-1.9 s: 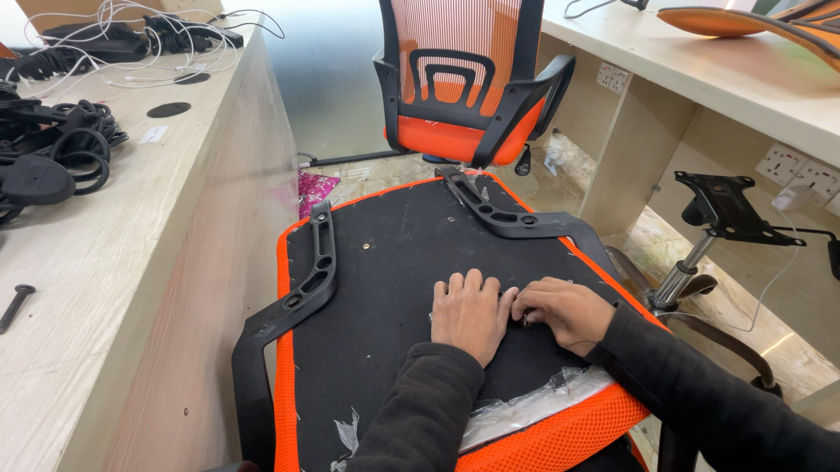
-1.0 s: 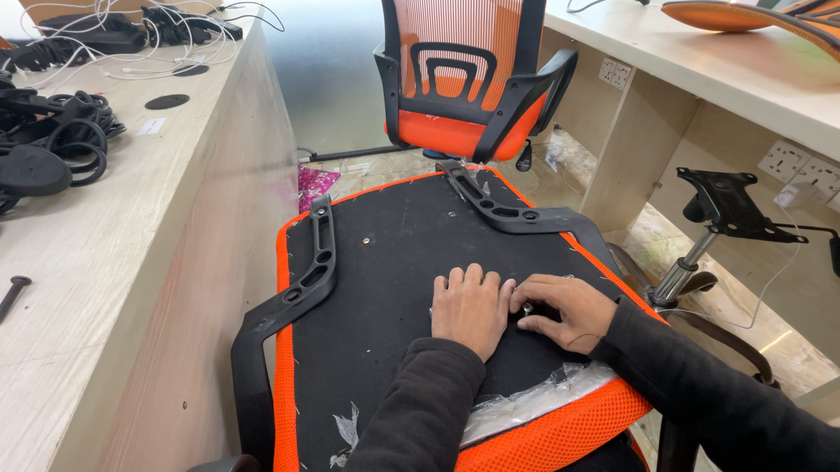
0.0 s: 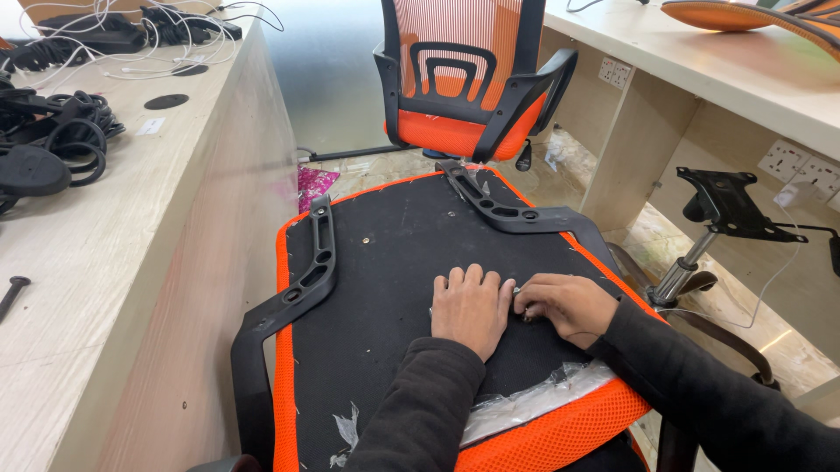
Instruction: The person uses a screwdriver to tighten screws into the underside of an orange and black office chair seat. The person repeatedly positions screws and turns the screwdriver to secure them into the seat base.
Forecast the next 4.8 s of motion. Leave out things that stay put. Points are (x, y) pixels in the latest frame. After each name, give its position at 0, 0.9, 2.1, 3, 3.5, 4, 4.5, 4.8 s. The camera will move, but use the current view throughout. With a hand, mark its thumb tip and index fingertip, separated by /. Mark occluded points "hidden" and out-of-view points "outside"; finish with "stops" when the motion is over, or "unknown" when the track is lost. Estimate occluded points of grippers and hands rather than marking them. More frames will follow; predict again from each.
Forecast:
left hand: (510, 285)/(490, 292) (510, 285)/(489, 292) (482, 292)/(486, 252) (496, 301)/(497, 227) (508, 314)/(523, 233) (521, 306)/(521, 276) (499, 321)/(518, 282) (499, 321)/(519, 282)
right hand: (534, 313)/(521, 308) (527, 324)/(521, 309) (514, 328)/(508, 318) (522, 295)/(511, 281) (524, 300)/(515, 281) (537, 294)/(530, 283) (531, 307)/(526, 295) (529, 308)/(526, 297)

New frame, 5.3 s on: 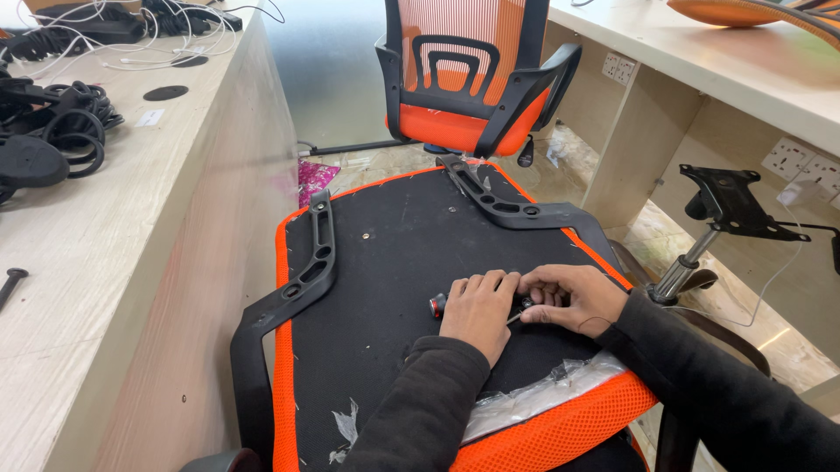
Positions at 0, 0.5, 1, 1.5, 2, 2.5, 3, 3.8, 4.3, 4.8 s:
left hand: (500, 319)/(514, 275) (501, 320)/(512, 266) (500, 320)/(511, 265) (500, 323)/(511, 266) (499, 316)/(510, 266) (501, 316)/(511, 270) (489, 301)/(496, 262) (494, 314)/(501, 266) stops
right hand: (528, 319)/(524, 295) (527, 325)/(522, 294) (528, 316)/(532, 307) (522, 317)/(531, 301) (525, 314)/(522, 299) (519, 317)/(533, 302) (513, 342)/(510, 329) (516, 321)/(522, 305) (522, 315)/(519, 304) (524, 322)/(535, 307)

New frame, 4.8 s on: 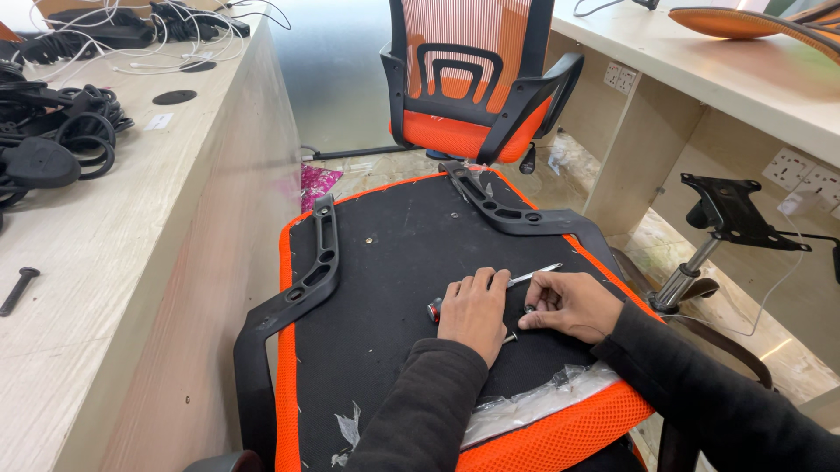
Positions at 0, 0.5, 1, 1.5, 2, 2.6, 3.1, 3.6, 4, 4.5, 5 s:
red and black screwdriver: (497, 287) (497, 287) (497, 287) (497, 287) (497, 287) (497, 287) (497, 287) (509, 272) (555, 231) (550, 237) (542, 239)
left hand: (495, 318)/(503, 271) (494, 318)/(503, 271) (496, 321)/(501, 270) (495, 320)/(502, 270) (497, 322)/(502, 270) (494, 318)/(501, 270) (493, 318)/(502, 270) (498, 287)/(504, 268) (508, 299)/(508, 297) (475, 328)/(470, 287) (464, 320)/(476, 297)
right hand: (525, 327)/(536, 311) (529, 320)/(527, 304) (521, 323)/(536, 310) (526, 317)/(523, 305) (521, 325)/(535, 312) (525, 320)/(526, 309) (542, 294)/(524, 264) (536, 285)/(535, 280) (543, 265)/(540, 266) (540, 269)/(535, 271) (535, 273)/(529, 272)

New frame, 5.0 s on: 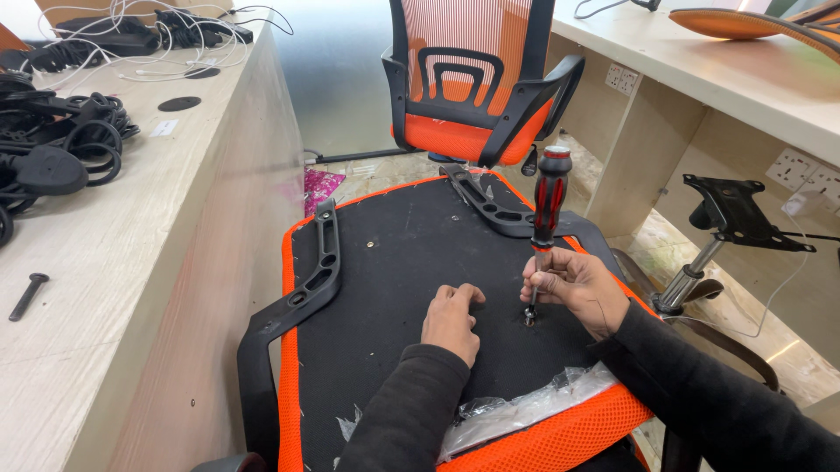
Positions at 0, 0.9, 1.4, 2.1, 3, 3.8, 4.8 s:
left hand: (466, 323)/(477, 300) (469, 303)/(485, 280) (540, 314)/(521, 302) (538, 312)/(527, 312) (536, 314)/(530, 306) (536, 319)/(531, 306) (538, 325)/(535, 305)

